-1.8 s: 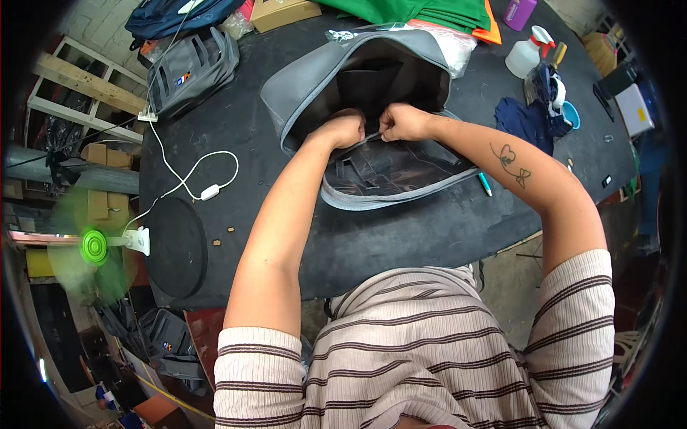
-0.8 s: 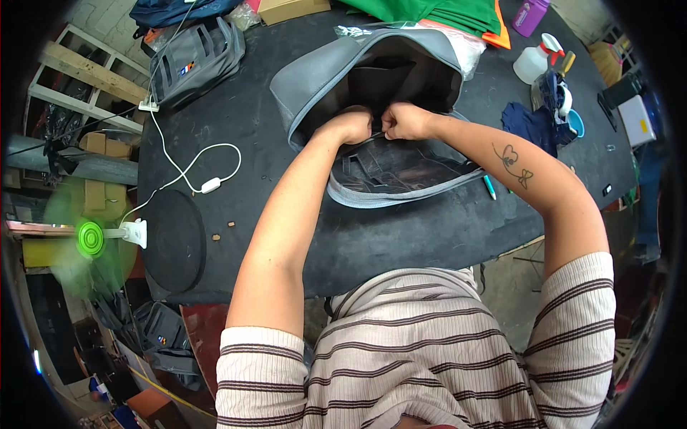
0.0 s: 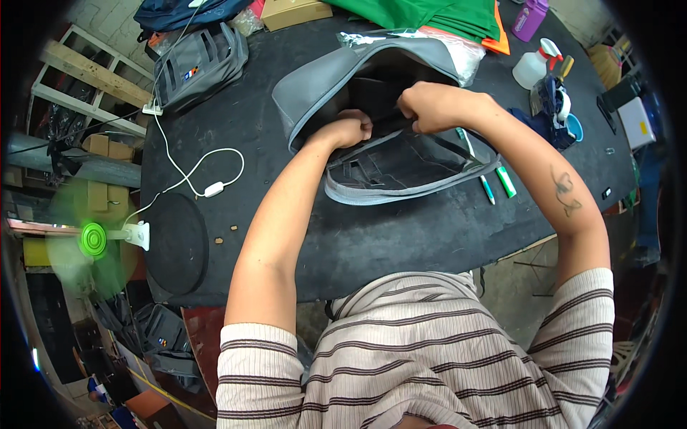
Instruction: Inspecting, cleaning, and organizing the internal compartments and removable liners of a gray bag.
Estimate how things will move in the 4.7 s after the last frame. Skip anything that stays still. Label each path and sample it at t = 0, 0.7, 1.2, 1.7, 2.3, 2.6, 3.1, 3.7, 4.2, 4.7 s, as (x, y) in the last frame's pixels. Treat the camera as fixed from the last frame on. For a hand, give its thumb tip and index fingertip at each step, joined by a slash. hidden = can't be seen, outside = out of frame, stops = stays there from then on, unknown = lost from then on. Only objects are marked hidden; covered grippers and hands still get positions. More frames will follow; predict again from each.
gray bag with clear front panel: (381, 118) (410, 148) (406, 166) (397, 124) (392, 137) (396, 141) (389, 133) (395, 142) (391, 135) (382, 103)
green lighter: (506, 181) (506, 181) (504, 170) (515, 121) (383, 148) (374, 155) (500, 129) (376, 150) (384, 149) (534, 144)
left hand: (368, 134)/(369, 131) (295, 160)/(307, 184) (369, 240)/(397, 198) (328, 98)/(327, 84) (306, 92)/(305, 86) (307, 91)/(306, 85) (304, 94)/(304, 85) (307, 98)/(305, 91) (301, 85)/(300, 81) (320, 82)/(270, 52)
right hand: (422, 126)/(418, 120) (510, 167)/(519, 162) (500, 176)/(509, 164) (537, 147)/(521, 110) (390, 165)/(390, 148) (386, 161)/(376, 154) (511, 146)/(527, 138) (384, 161)/(386, 142) (389, 162)/(393, 142) (486, 138)/(489, 117)

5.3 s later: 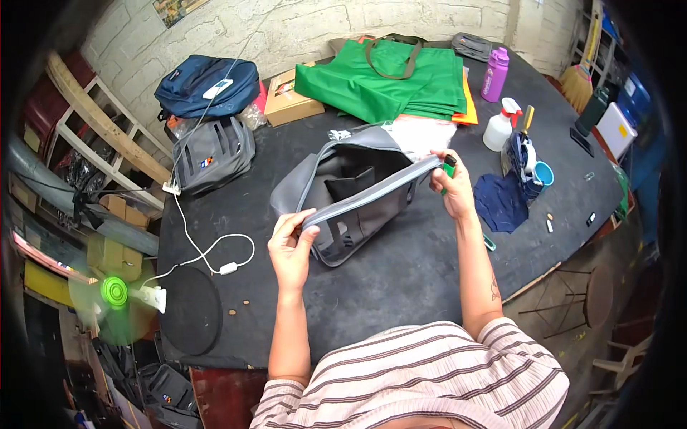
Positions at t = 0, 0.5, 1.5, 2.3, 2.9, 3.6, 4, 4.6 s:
gray bag with clear front panel: (352, 193) (307, 215) (314, 231) (334, 235) (322, 229) (324, 241) (320, 244) (332, 249)
green lighter: (448, 169) (332, 264) hidden (396, 175) (382, 175) (462, 197) (479, 204) (479, 204)
green-handled thread snips: (488, 242) (488, 242) (488, 242) (488, 242) (488, 242) (488, 242) (474, 230) (415, 202)
left hand: (317, 224)/(314, 212) (343, 210)/(353, 198) (255, 209)/(277, 163) (330, 212)/(323, 173) (262, 204)/(296, 165) (256, 209)/(289, 176) (265, 200)/(299, 177) (336, 224)/(333, 203)
right hand: (431, 170)/(434, 156) (304, 282)/(310, 250) (386, 195)/(385, 207) (379, 199)/(387, 181) (363, 184)/(364, 177) (461, 204)/(472, 193) (479, 238)/(484, 233) (402, 205)/(409, 198)

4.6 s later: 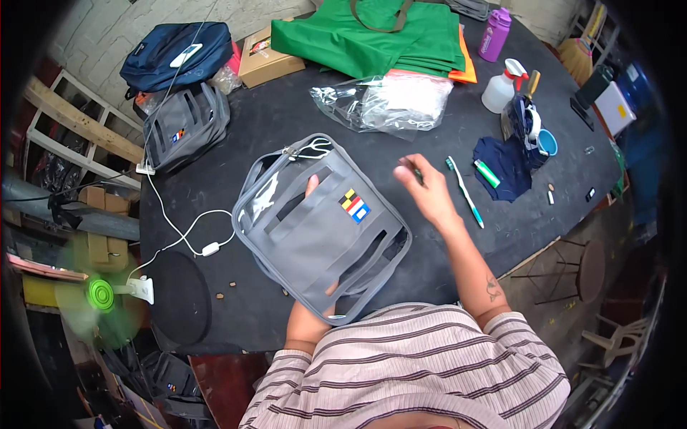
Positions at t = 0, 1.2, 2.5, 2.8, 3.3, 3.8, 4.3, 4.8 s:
gray bag with clear front panel: (320, 227) (307, 236) (293, 235) (291, 232) (284, 236) (283, 235) (275, 233) (276, 236)
green-handled thread snips: (416, 173) (386, 187) (368, 190) (388, 159) (354, 189) (346, 189) (338, 189) (337, 189)
left hand: (323, 198)/(318, 172) (301, 191)/(319, 169) (295, 192)/(293, 171) (328, 188)/(309, 162) (270, 188)/(270, 168) (278, 194)/(281, 170) (280, 193)/(280, 163) (261, 190)/(272, 163)
right hand: (398, 171)/(404, 163) (376, 185)/(388, 184) (361, 186)/(362, 179) (371, 158)/(376, 157) (363, 189)/(346, 153) (371, 161)/(360, 130) (361, 185)/(358, 177) (358, 184)/(354, 175)

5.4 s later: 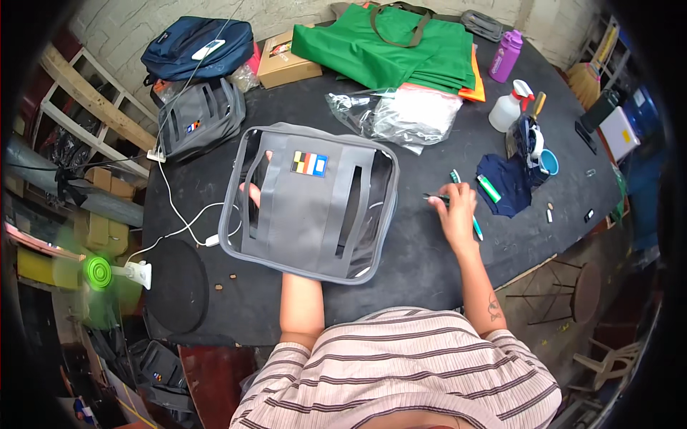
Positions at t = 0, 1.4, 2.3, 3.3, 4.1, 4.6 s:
gray bag with clear front panel: (309, 203) (330, 192) (332, 218) (322, 213) (312, 210) (356, 168)
left hand: (246, 188)/(280, 151) (281, 210)/(300, 195) (365, 178)/(366, 160) (319, 167)/(326, 150) (305, 172)/(316, 155) (338, 193)/(342, 176)
right hand: (434, 199)/(445, 192) (404, 209)/(398, 211) (363, 167)/(358, 141) (374, 155)/(368, 140) (389, 170)/(388, 159) (428, 156)/(400, 151)

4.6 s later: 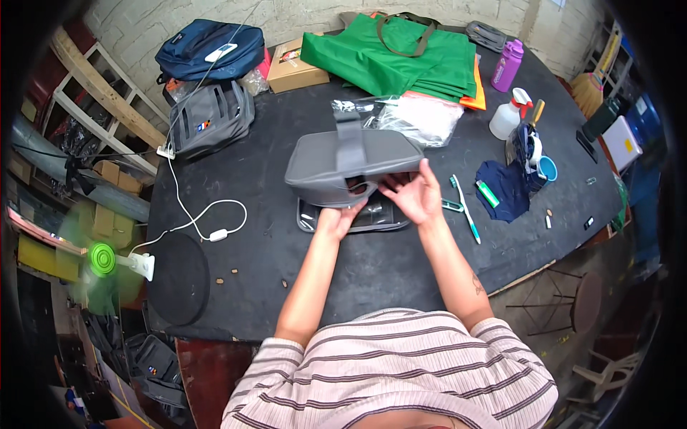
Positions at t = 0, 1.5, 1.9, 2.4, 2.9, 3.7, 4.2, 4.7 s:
green-handled thread snips: (452, 206) (452, 206) (452, 206) (452, 206) (442, 204) (370, 218) (362, 217) (372, 214)
left hand: (337, 198)/(341, 182) (314, 199)/(319, 184) (314, 198)/(321, 185) (320, 212)/(304, 199) (335, 220)/(335, 223) (341, 220)/(343, 228) (340, 220)/(344, 226) (345, 226)/(346, 232)
right hand: (423, 162)/(396, 157) (384, 199)/(388, 201) (377, 207)/(383, 201) (360, 210)/(362, 209) (436, 205)/(439, 199) (377, 224)/(381, 208) (368, 220)/(372, 213) (379, 220)/(383, 208)

